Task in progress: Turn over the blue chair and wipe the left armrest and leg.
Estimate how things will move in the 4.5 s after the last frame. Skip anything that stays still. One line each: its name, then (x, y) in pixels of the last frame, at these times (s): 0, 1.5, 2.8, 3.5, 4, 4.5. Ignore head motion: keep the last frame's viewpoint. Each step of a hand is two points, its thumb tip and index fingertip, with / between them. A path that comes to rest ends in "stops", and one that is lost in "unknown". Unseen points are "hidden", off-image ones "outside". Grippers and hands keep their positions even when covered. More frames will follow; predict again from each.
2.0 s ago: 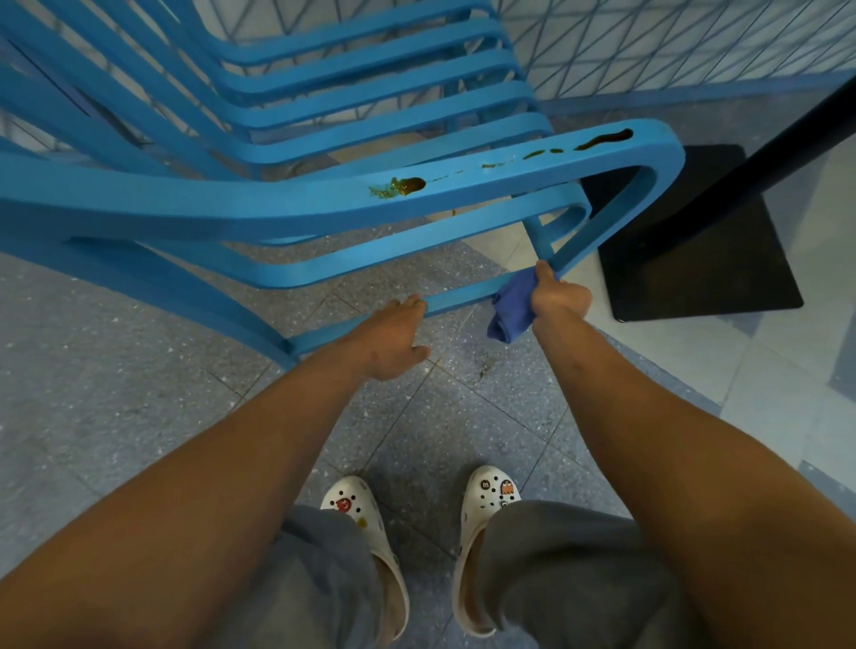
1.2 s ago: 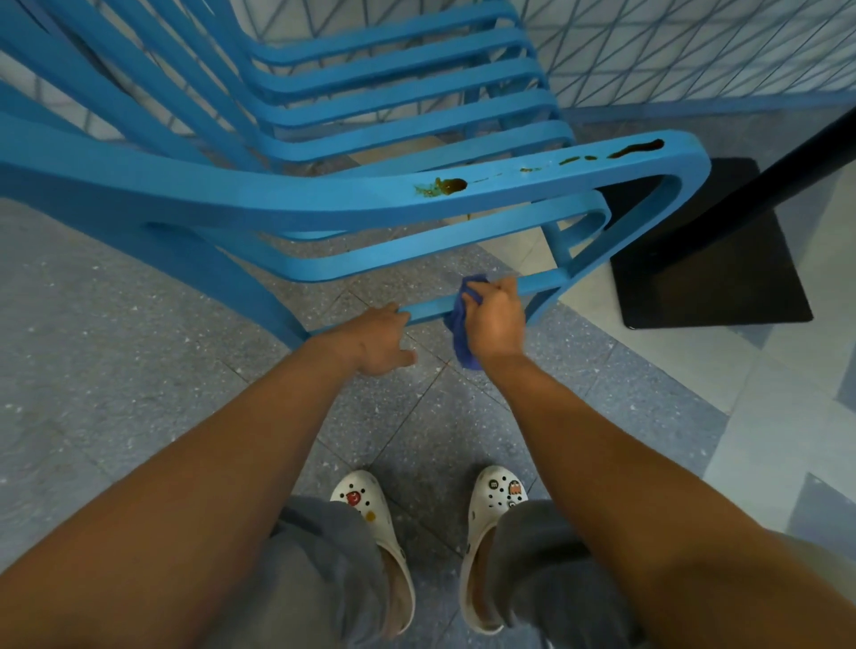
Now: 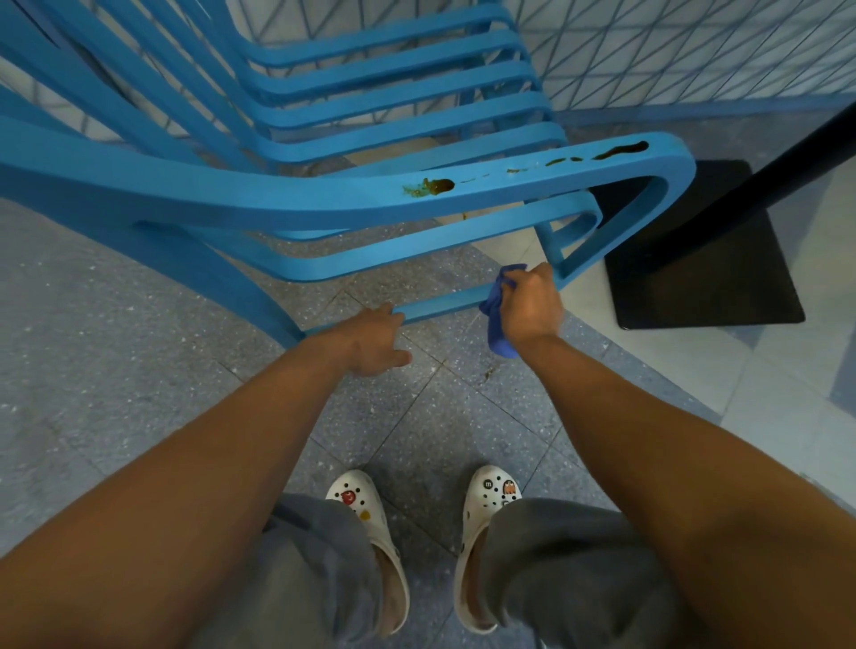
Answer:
blue slatted metal armchair: (350, 146) (280, 91) (239, 87) (256, 89) (257, 86) (252, 82)
blue-purple cleaning cloth: (499, 310) (508, 234) (470, 227) (419, 238) (466, 233) (489, 228)
left hand: (413, 352)/(404, 305) (401, 184)/(386, 145) (329, 197)/(343, 138) (321, 198)/(316, 128) (321, 198)/(322, 127) (319, 202)/(324, 150)
right hand: (512, 281)/(514, 280) (489, 184)/(486, 150) (452, 167)/(448, 153) (392, 223)/(389, 187) (433, 206)/(435, 177) (468, 194)/(464, 172)

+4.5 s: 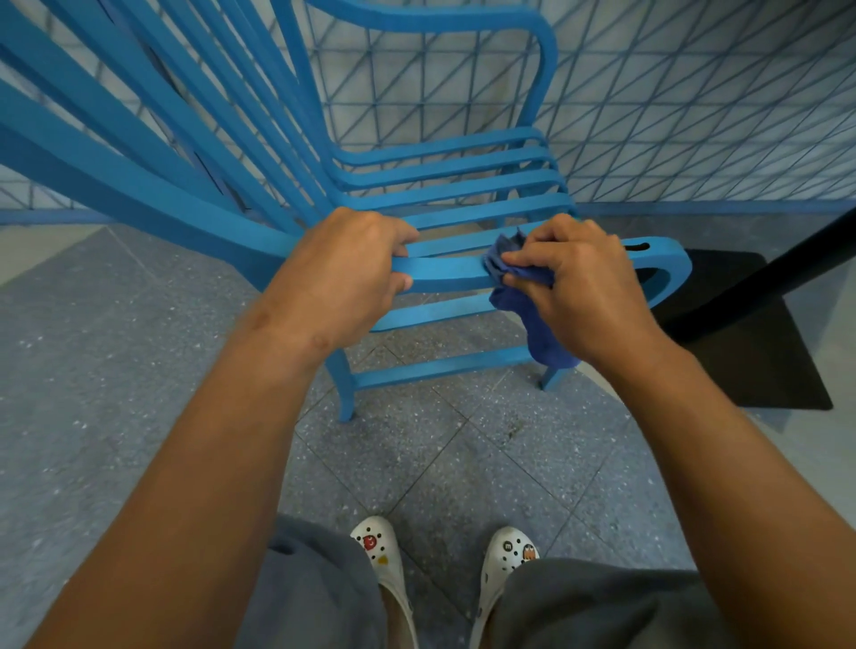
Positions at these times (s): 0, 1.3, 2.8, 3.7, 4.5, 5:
blue slatted metal armchair: (381, 202) (383, 196) (402, 198) (449, 204) (451, 205) (456, 206)
blue-purple cleaning cloth: (524, 300) (460, 309) (525, 307) (556, 313) (598, 304) (584, 310)
left hand: (405, 274)/(411, 239) (409, 273)/(414, 225) (428, 273)/(424, 223) (517, 271)/(509, 248) (505, 275)/(497, 246) (514, 269)/(507, 239)
right hand: (510, 274)/(507, 258) (454, 284)/(454, 266) (524, 271)/(519, 263) (555, 259)/(545, 254) (592, 264)/(582, 246) (588, 265)/(577, 248)

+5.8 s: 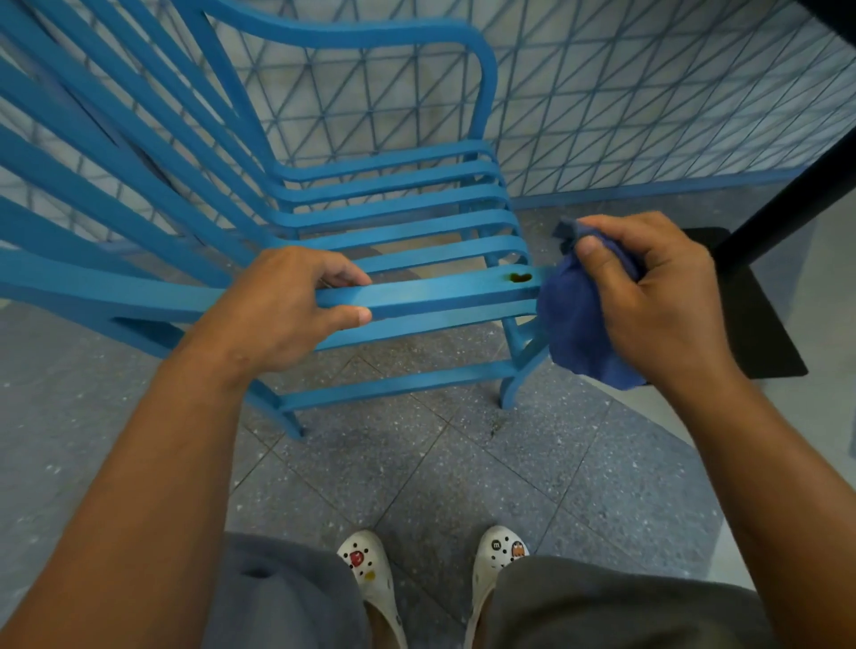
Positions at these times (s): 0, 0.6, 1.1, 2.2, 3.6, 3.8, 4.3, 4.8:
blue slatted metal armchair: (341, 218) (310, 221) (314, 221) (350, 227) stops
blue-purple cleaning cloth: (580, 312) (363, 342) (436, 353) (548, 334) (581, 338) (556, 335) (586, 347) (567, 349)
left hand: (372, 314)/(370, 287) (293, 320)/(292, 279) (319, 325)/(317, 275) (454, 292)/(448, 262) (452, 297)/(445, 263) (454, 297)/(448, 266) (457, 296)/(449, 267) (461, 294)/(452, 264)
right hand: (585, 241)/(579, 216) (357, 312)/(355, 298) (414, 292)/(405, 275) (539, 281)/(529, 261) (573, 290)/(570, 268) (538, 287)/(531, 264) (581, 292)/(577, 266) (572, 290)/(572, 258)

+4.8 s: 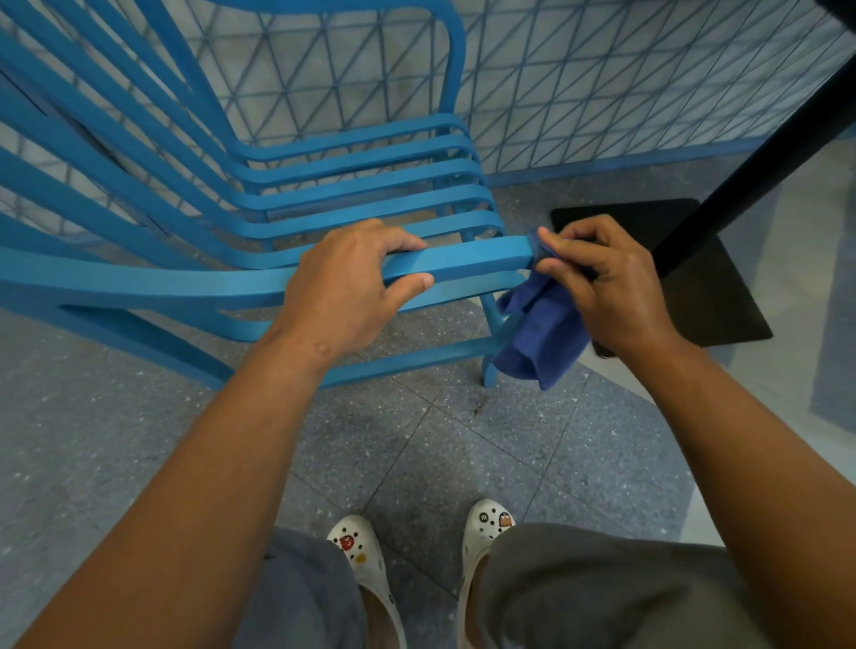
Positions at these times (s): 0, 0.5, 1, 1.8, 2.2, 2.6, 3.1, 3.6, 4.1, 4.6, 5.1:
blue slatted metal armchair: (314, 205) (313, 207) (320, 204) (318, 209) (312, 211) (300, 225) (300, 225) (300, 225) (329, 251) (341, 252) (343, 251)
blue-purple cleaning cloth: (543, 321) (534, 312) (561, 335) (562, 343) (549, 363) (556, 344) (503, 394) (481, 379) (511, 322) (506, 344) (504, 337)
left hand: (433, 269)/(423, 239) (436, 271)/(424, 242) (477, 262)/(477, 230) (489, 260)/(498, 234) (488, 296)/(501, 265) (466, 285)/(483, 255) (471, 374)/(478, 347) (491, 362)/(492, 350) (506, 316)/(510, 303) (502, 320)/(501, 335) (505, 328)/(497, 342)
right hand: (546, 261)/(544, 229) (529, 261)/(523, 232) (564, 282)/(559, 265) (559, 291)/(551, 282) (546, 306)/(546, 320) (548, 296)/(551, 293) (516, 350)/(508, 358) (507, 339)/(497, 346) (533, 241)/(524, 223) (523, 236)/(514, 223) (524, 237)/(514, 227)

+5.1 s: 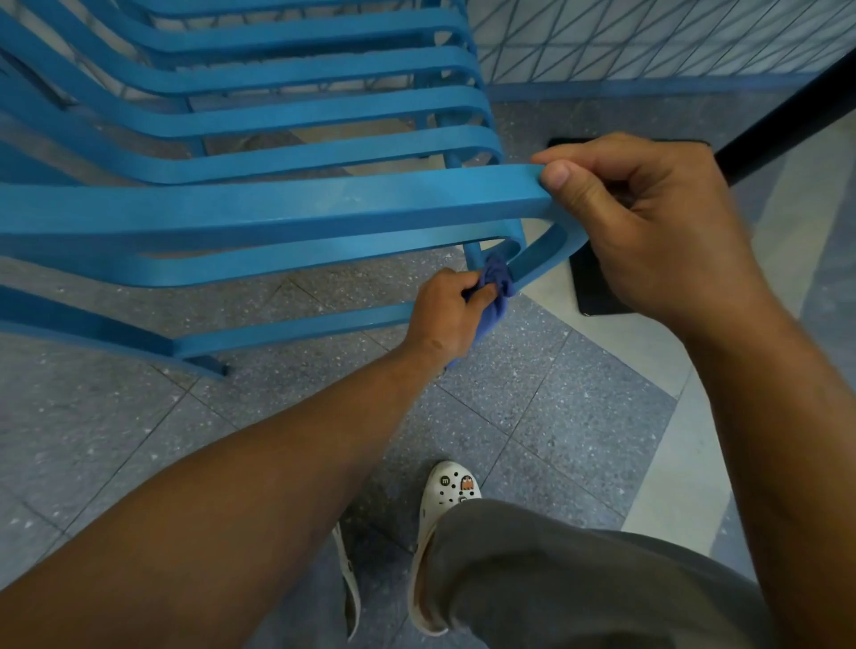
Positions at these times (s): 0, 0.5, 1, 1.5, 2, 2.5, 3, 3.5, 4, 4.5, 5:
blue slatted metal armchair: (261, 163) (273, 163) (256, 120) (228, 102) (227, 68) (195, 66) (188, 64) (169, 58) (172, 63) (151, 75) (149, 146)
blue-purple cleaning cloth: (491, 298) (439, 324) (448, 309) (503, 356) (566, 360) (485, 233) (579, 269) (549, 269) (573, 324) (543, 424) (440, 355)
left hand: (493, 286)/(482, 304) (433, 297)/(421, 316) (443, 305)/(434, 307) (514, 327)/(475, 350) (558, 281)/(578, 284) (414, 170)/(400, 166) (414, 167)/(406, 189) (418, 173)/(398, 187) (416, 241)/(375, 206) (342, 315)/(319, 257) (230, 305)/(219, 346)
right hand: (550, 166)/(535, 148) (554, 167)/(534, 160) (546, 167)/(529, 160) (609, 204)/(605, 170) (554, 322)/(568, 231) (493, 219)/(498, 139) (587, 225)/(600, 149) (590, 172)/(558, 166) (542, 237)/(544, 226) (488, 343)/(487, 304) (440, 317)/(425, 236)

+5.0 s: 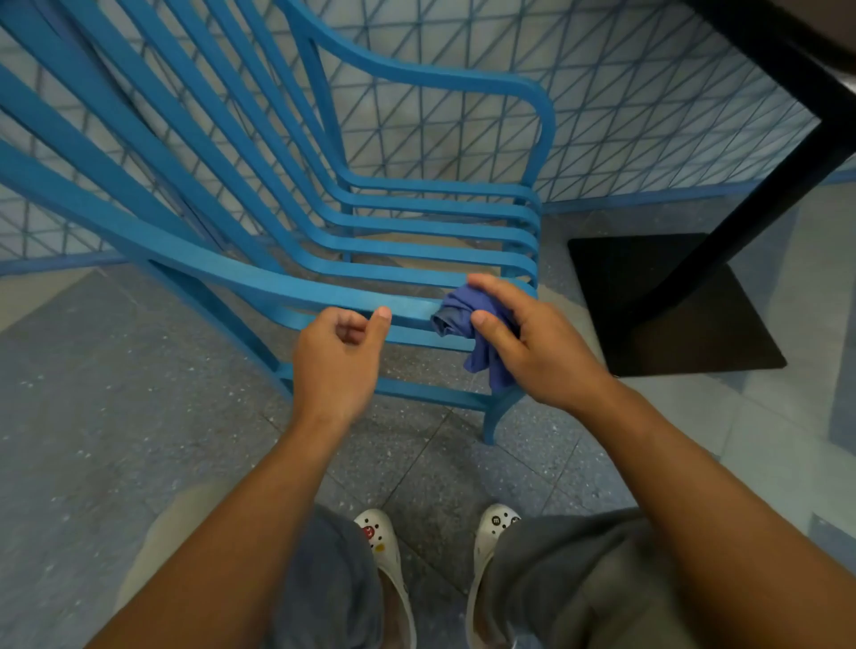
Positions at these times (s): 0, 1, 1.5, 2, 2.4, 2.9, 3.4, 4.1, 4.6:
blue slatted metal armchair: (368, 245) (373, 231) (396, 222) (396, 209) (386, 214) (394, 213) (393, 215) (401, 220) (394, 238)
blue-purple cleaning cloth: (479, 335) (469, 377) (414, 378) (390, 341) (437, 358) (461, 322) (407, 347) (434, 398) (456, 392)
left hand: (385, 308)/(372, 333) (347, 304)/(289, 284) (318, 278)/(291, 252) (355, 279)/(347, 262) (381, 286)/(358, 265) (364, 272)/(356, 254) (342, 268)/(339, 247) (384, 323)/(388, 329) (397, 353)/(398, 358)
right hand: (478, 312)/(470, 278) (450, 329)/(472, 346) (400, 335)/(422, 346) (375, 287)/(382, 290) (422, 331)/(422, 323) (461, 284)/(451, 268) (381, 309)/(380, 305) (409, 374)/(421, 362) (472, 351)/(460, 364)

